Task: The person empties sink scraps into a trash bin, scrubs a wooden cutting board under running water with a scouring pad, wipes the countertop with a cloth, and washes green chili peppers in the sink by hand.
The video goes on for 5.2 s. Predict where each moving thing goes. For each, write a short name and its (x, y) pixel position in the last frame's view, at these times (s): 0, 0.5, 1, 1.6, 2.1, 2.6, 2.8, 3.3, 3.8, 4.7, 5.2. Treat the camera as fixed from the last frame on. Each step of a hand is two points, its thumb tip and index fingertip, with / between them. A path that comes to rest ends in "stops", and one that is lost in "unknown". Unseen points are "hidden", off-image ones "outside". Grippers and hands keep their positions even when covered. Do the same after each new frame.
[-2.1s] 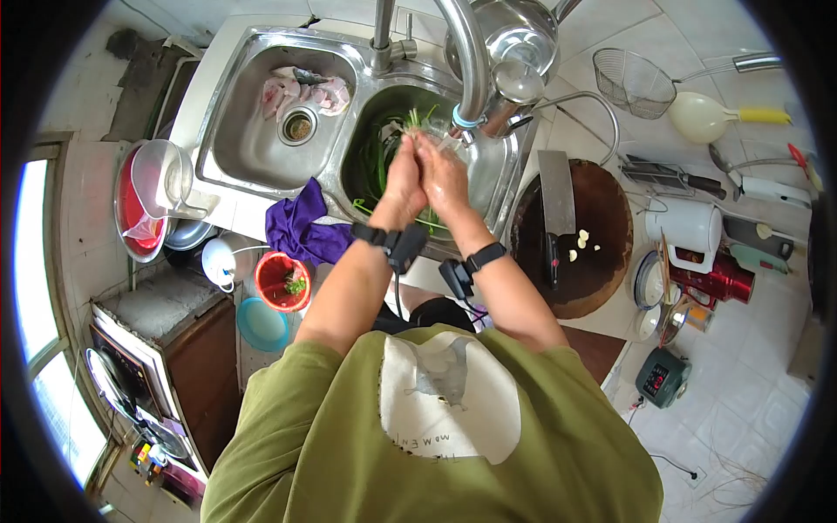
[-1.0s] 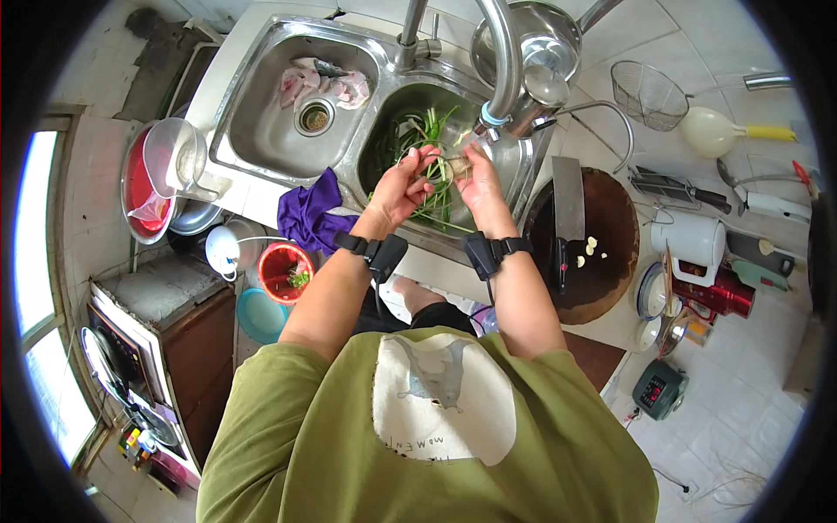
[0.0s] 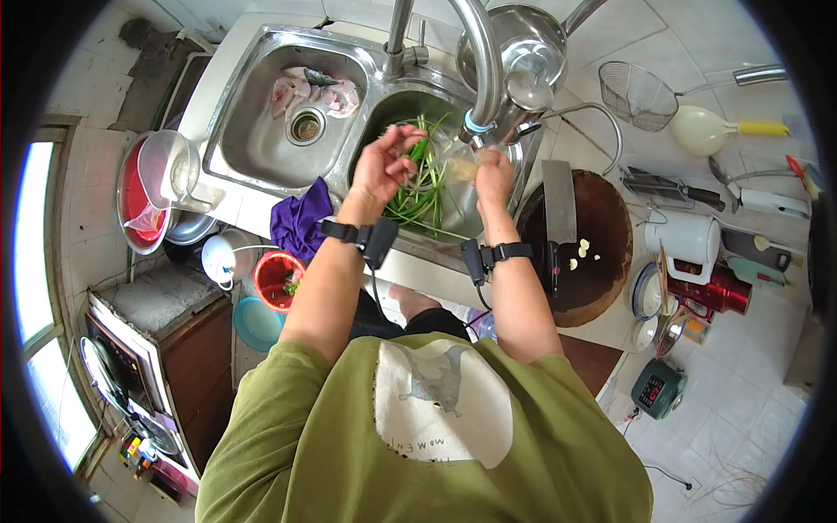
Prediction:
small wire steamer rack: hidden hidden hidden hidden (431, 179) (447, 177) (453, 176) (470, 173) (639, 229) (761, 87) (761, 87)
pale piece of ginger: (462, 169) (478, 162) (464, 171) (463, 159) stops
left hand: (396, 127)/(416, 132) (406, 127)/(427, 139) (385, 139)/(411, 145) (377, 149)/(405, 148) (387, 146)/(417, 143) (451, 134)/(468, 142) (432, 133)/(456, 133) (476, 170)/(474, 166) (464, 144)/(468, 144) (451, 163)/(459, 159) (401, 165)/(423, 163)
right hand: (492, 148)/(482, 154) (494, 145)/(505, 146) (484, 156)/(489, 159) (461, 175)/(473, 160) (440, 181)/(440, 177) (455, 134)/(453, 126) (439, 130)/(438, 127) (476, 148)/(467, 143) (676, 218)/(677, 186) (687, 189)/(663, 173) (429, 134)/(423, 142)

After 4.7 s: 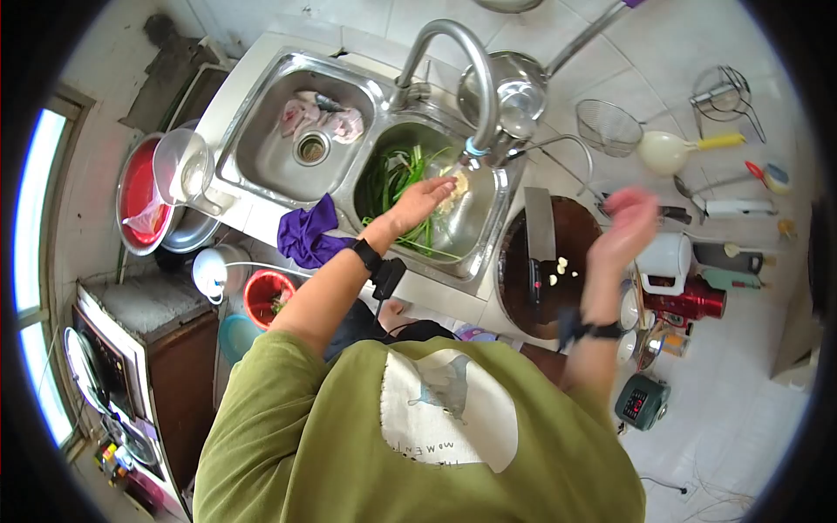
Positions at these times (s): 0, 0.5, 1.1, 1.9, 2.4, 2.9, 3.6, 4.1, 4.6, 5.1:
bunch of long green chili peppers: hidden (394, 173) (388, 157) (444, 178) (404, 159) (373, 167) (392, 170) (362, 187) (376, 161) (369, 167)
left hand: (450, 184)/(455, 182) (407, 184)/(424, 185) (367, 177)/(373, 172) (446, 158)/(444, 177) (415, 155)/(415, 159) (400, 181)/(397, 178) (414, 191)/(418, 181) (390, 203)/(394, 197) (390, 179)/(392, 158) (392, 182)/(401, 173)
right hand: (646, 195)/(626, 185) (426, 162)/(420, 169) (398, 174)/(413, 176) (442, 185)/(444, 180) (436, 199)/(438, 193) (462, 136)/(444, 134) (443, 137)/(438, 125) (420, 132)/(415, 136) (402, 171)/(401, 162) (428, 96)/(413, 72)

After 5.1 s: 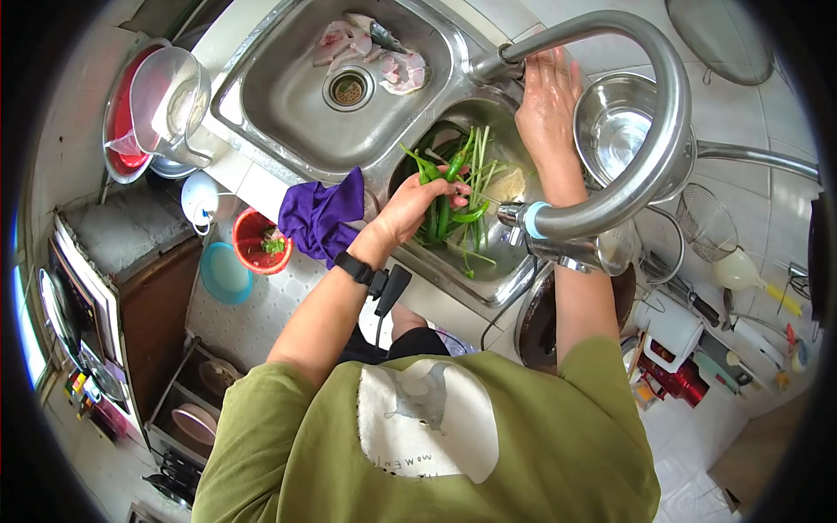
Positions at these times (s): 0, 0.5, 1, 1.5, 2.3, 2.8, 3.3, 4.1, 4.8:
bunch of long green chili peppers: (441, 187) (441, 193) (443, 187) (439, 193) (443, 177) (436, 180) (436, 173) (470, 165) (476, 198)
left hand: (453, 188)/(466, 174) (454, 192)/(467, 180) (459, 187)/(468, 180) (454, 186)/(457, 180) (450, 187)/(447, 172) (450, 162)/(451, 149) (441, 144)/(448, 154) (495, 169)/(490, 165) (488, 200)/(483, 183)
right hand: (539, 89)/(532, 49) (533, 84)/(534, 46) (530, 78)/(530, 42) (531, 73)/(536, 43) (445, 162)/(437, 151) (463, 180)/(452, 169) (444, 204)/(448, 195) (529, 76)/(529, 47) (487, 181)/(469, 189)

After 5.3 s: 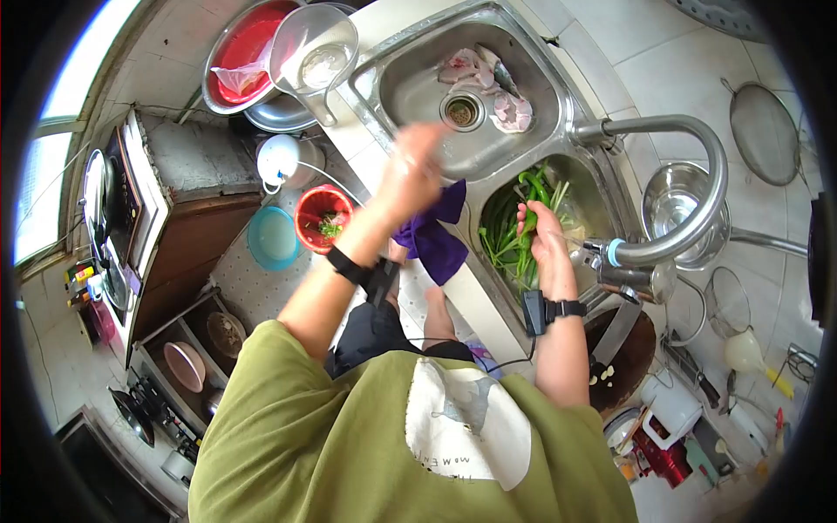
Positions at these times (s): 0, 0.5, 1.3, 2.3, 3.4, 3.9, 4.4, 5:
clear plastic measuring jug: (315, 55) (383, 71) (409, 104) (329, 67) stops
bunch of long green chili peppers: (528, 225) (522, 263) (402, 117) (319, 77) stops
bunch of long green chili peppers: hidden hidden (512, 223) (540, 210) (513, 220) (509, 208) (531, 219) (526, 231)
left hand: (433, 166)/(452, 129) (380, 133)/(390, 120) (367, 162)/(381, 152) (516, 219)/(521, 219) (522, 232)/(522, 243) (507, 225)/(500, 228) (535, 208)/(542, 217) (542, 220)/(538, 226)
right hand: (530, 203)/(527, 202) (524, 265)/(528, 250) (517, 232)/(520, 238) (535, 209)/(538, 208) (528, 183)/(518, 194) (530, 182)/(521, 188) (553, 206)/(553, 203) (536, 205)/(527, 209)

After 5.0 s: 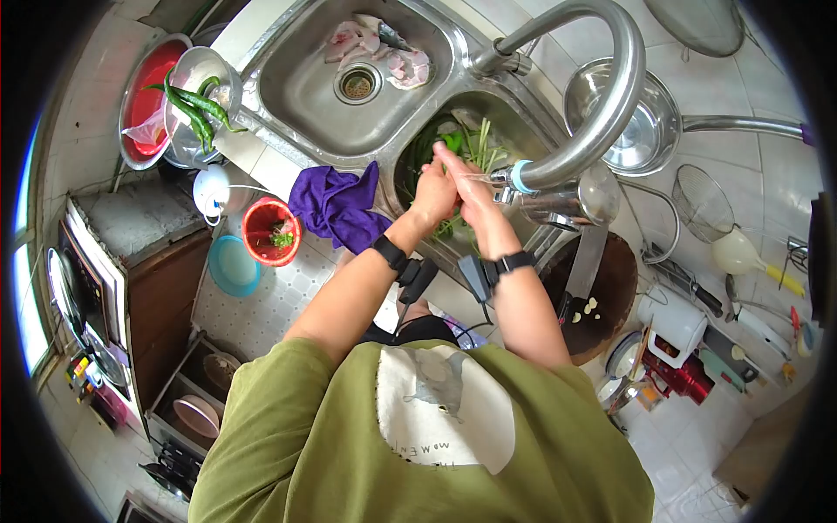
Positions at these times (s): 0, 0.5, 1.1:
bunch of long green chili peppers: (449, 183) (434, 193) (398, 170)
left hand: (459, 166)/(459, 174) (432, 207)/(429, 209) (395, 178)/(406, 171)
right hand: (447, 153)/(441, 160) (477, 138)/(473, 139) (450, 154)/(456, 154)

